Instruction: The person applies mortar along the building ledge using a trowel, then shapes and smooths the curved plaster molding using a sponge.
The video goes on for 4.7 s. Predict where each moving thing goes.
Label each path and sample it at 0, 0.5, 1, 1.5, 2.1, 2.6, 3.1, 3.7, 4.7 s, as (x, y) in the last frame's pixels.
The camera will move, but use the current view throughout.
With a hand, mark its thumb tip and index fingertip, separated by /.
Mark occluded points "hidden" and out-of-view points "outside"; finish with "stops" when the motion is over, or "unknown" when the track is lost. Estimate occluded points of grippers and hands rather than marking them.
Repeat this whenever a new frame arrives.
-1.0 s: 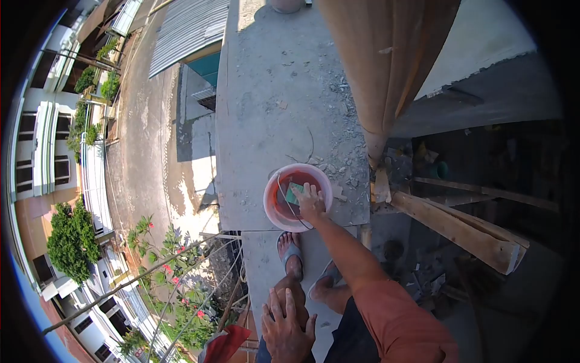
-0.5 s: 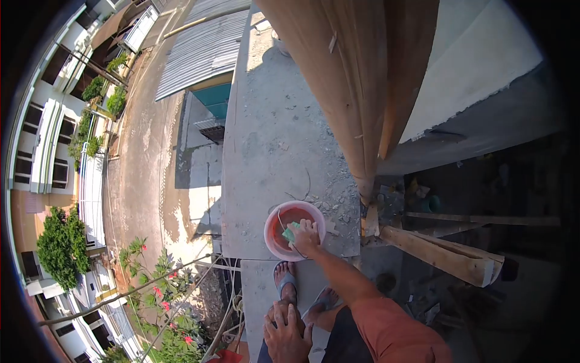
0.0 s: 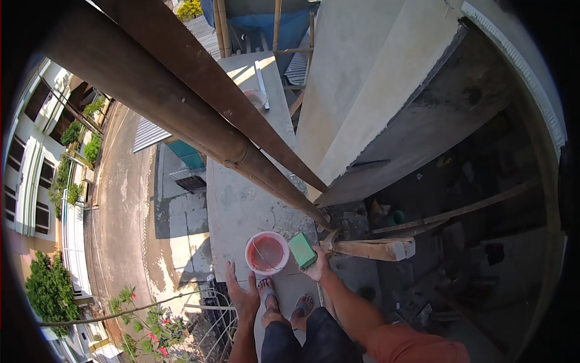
green sponge float: (302, 250) (325, 274) hidden hidden hidden hidden hidden hidden hidden
left hand: (252, 277)/(232, 265) (111, 52)/(73, 86) (136, 34)/(77, 73) unknown
right hand: (311, 246)/(302, 248) (343, 273)/(327, 264) unknown

